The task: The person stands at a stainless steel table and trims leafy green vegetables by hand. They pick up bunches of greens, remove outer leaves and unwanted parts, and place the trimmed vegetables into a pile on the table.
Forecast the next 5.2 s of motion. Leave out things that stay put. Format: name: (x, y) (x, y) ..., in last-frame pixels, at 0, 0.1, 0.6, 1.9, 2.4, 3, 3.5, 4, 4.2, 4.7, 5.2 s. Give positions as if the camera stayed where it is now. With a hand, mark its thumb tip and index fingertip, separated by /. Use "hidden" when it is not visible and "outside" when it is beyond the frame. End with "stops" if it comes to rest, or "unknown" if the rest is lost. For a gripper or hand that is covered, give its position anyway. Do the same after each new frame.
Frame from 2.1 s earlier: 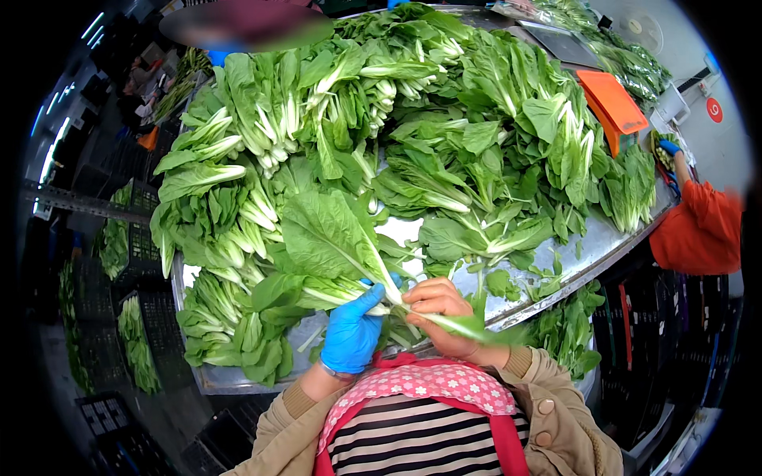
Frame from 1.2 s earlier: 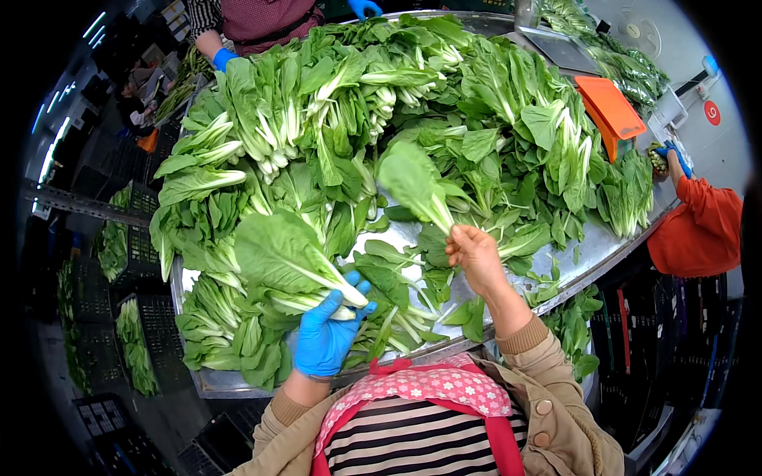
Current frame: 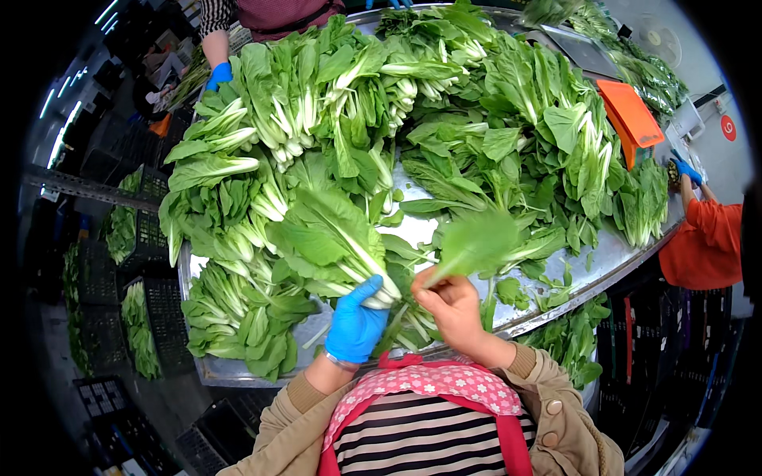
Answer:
bunch of bok choy: (331, 252) (322, 248) (338, 261) (308, 259) (339, 264) (331, 261) (309, 250) (304, 243) (304, 244) (317, 243) (338, 254)
bok choy plant: (339, 236) (332, 233) (350, 250) hidden hidden hidden hidden hidden hidden hidden hidden
large bok choy plant: hidden hidden hidden (465, 172) (436, 204) (375, 223) (322, 221) (321, 220) (321, 221) (341, 224) (365, 236)
bok choy plant: hidden hidden hidden hidden hidden (486, 234) (486, 234) (489, 228) (530, 214) (486, 202) (451, 195)
bok choy leaf: (474, 246) (413, 239) hidden hidden hidden hidden hidden hidden hidden hidden hidden
bok choy leaf: hidden hidden hidden hidden hidden (416, 213) (503, 308) hidden hidden hidden hidden
left hand: (370, 283)/(375, 270) (363, 279)/(365, 266) (393, 297)/(396, 278) (357, 297)/(360, 267) (402, 301)/(405, 269) (387, 292)/(395, 276) (333, 269)/(346, 257) (323, 290)/(347, 263) (328, 290)/(350, 264) (351, 284)/(362, 266) (376, 286)/(383, 272)
right hand: (417, 297)/(422, 282) (417, 306)/(421, 284) (409, 301)/(409, 287) (491, 214)/(487, 213) (442, 276)/(459, 262) (406, 309)/(407, 285) (415, 330)/(421, 321) (507, 259)/(507, 247) (567, 229)/(575, 220) (517, 237)/(514, 236) (459, 261)/(468, 252)

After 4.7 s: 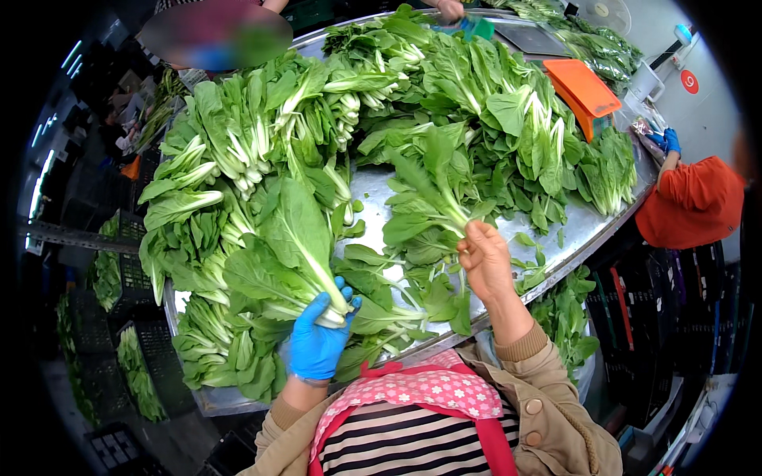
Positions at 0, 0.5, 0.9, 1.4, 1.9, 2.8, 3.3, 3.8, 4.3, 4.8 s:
bunch of bok choy: (283, 262) (307, 270) (317, 270) (291, 260) (304, 258) (306, 257) (318, 258) (331, 262) (323, 252) (318, 258)
large bok choy plant: (304, 240) (329, 249) hidden hidden hidden hidden hidden hidden hidden hidden
bok choy plant: (435, 196) (392, 194) (341, 249) (306, 239) (322, 236) hidden hidden hidden hidden hidden
small bok choy plant: hidden (428, 209) (428, 209) (428, 207) (439, 177) (439, 171) (376, 235) (352, 244) (342, 235) (336, 239)
left hand: (320, 296)/(330, 278) (346, 295)/(352, 281) (352, 298)/(360, 286) (310, 290)/(324, 273) (332, 296)/(347, 272) (329, 296)/(340, 273) (355, 291)/(367, 267) (359, 293)/(367, 275) (354, 295)/(361, 273) (352, 298)/(356, 273)
right hand: (476, 226)/(474, 226) (418, 258)/(426, 248) (375, 325)/(370, 313) (460, 225)/(461, 223) (447, 237)/(443, 235) (458, 222)/(455, 217) (405, 289)/(407, 271) (392, 301)/(396, 282) (400, 291)/(405, 295) (408, 261)/(406, 255)

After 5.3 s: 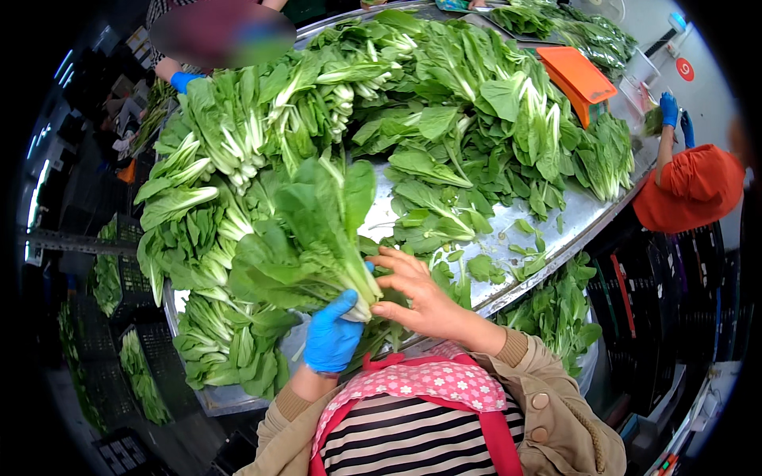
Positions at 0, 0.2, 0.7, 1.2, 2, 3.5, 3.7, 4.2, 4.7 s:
bunch of bok choy: (310, 244) (303, 244) (290, 246) (289, 249) (300, 250) (303, 241) (327, 248) (303, 245) (229, 237)
bok choy plant: (435, 208) (435, 208) (435, 208) (446, 203) (391, 203) (337, 227) (354, 232) (326, 233) (251, 221)
broad bok choy leaf: hidden hidden hidden hidden hidden (350, 214) (388, 221) (445, 282) (383, 299)
left hand: (347, 293)/(354, 265) (346, 295)/(349, 268) (295, 283)/(315, 262) (299, 291)/(316, 262) (326, 288)/(343, 258) (323, 285)/(328, 259) (353, 295)/(356, 273) (325, 281)/(334, 263) (252, 269)/(261, 250)
right hand: (378, 312)/(374, 286) (377, 314)/(385, 304) (468, 243)/(468, 225) (477, 220)/(476, 219) (434, 246)/(414, 255) (403, 298)/(405, 260) (369, 301)/(378, 251) (376, 307)/(380, 288) (430, 314)/(430, 286)

